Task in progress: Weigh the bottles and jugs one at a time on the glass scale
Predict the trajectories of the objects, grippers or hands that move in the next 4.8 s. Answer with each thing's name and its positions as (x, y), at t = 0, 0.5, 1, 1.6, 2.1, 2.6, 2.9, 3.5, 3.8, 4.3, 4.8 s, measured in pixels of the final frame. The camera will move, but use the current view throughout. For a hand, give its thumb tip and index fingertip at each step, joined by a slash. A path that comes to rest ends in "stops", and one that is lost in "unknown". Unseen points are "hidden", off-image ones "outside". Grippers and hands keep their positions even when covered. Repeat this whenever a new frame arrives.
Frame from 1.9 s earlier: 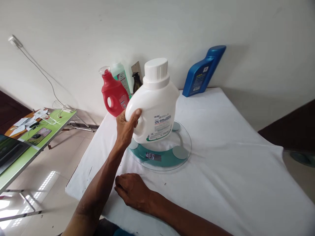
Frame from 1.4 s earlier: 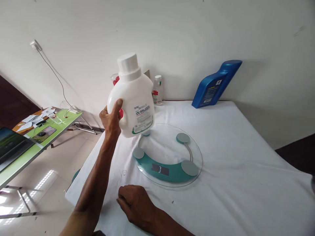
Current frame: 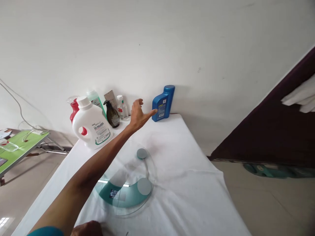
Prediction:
blue plastic oil bottle: (162, 105) (163, 105) (143, 116) (117, 148) (119, 146) stops
left hand: (158, 109)/(144, 100) (165, 107)/(158, 105) (144, 117)/(137, 112) (114, 156)/(109, 145) (88, 150)/(100, 148) (88, 148)/(98, 153) (89, 148)/(98, 153) (93, 149)/(99, 154) stops

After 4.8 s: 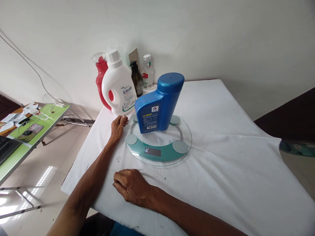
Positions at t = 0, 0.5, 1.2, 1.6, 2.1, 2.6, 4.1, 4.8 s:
white detergent jug: (119, 86) (119, 86) (119, 86) (119, 86) (119, 86) (119, 86) (124, 87) (150, 96)
blue plastic oil bottle: (157, 107) (157, 107) (159, 107) (111, 102) (98, 117) (97, 114) stops
left hand: (125, 114)/(128, 120) (125, 114)/(128, 120) (161, 113)/(149, 103) (113, 108)/(103, 103) (100, 118)/(91, 117) (119, 121)/(97, 107) (125, 79)/(119, 85) (142, 93)/(132, 106)

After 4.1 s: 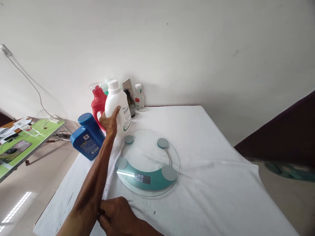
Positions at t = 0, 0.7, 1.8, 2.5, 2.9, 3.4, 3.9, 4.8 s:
white detergent jug: (117, 111) (137, 125) (147, 126) stops
left hand: (118, 106)/(113, 109) (130, 123)/(122, 132) (111, 142)/(114, 144) (112, 142)/(116, 146) (115, 144)/(117, 147) (117, 146)/(118, 148) stops

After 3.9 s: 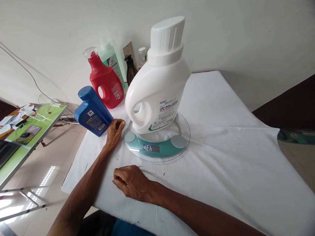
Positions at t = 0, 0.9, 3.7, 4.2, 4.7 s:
left hand: (124, 121)/(124, 124) (125, 122)/(124, 123) (165, 73)/(158, 75) (141, 79)/(132, 77) (143, 79)/(135, 78)

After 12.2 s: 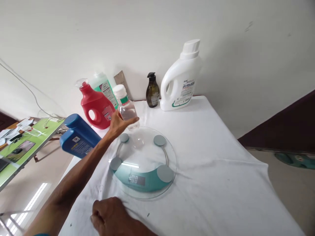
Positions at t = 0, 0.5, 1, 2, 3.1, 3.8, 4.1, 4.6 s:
clear bottle with white cap: (127, 109) (133, 137) stops
left hand: (138, 118)/(131, 112) (143, 149)/(134, 139) (109, 135)/(114, 134) (109, 136)/(115, 139) (111, 136)/(116, 139) (113, 137)/(116, 139) (114, 138)/(116, 140) (115, 139)/(116, 140)
right hand: (89, 224)/(93, 223) (91, 219)/(95, 223) stops

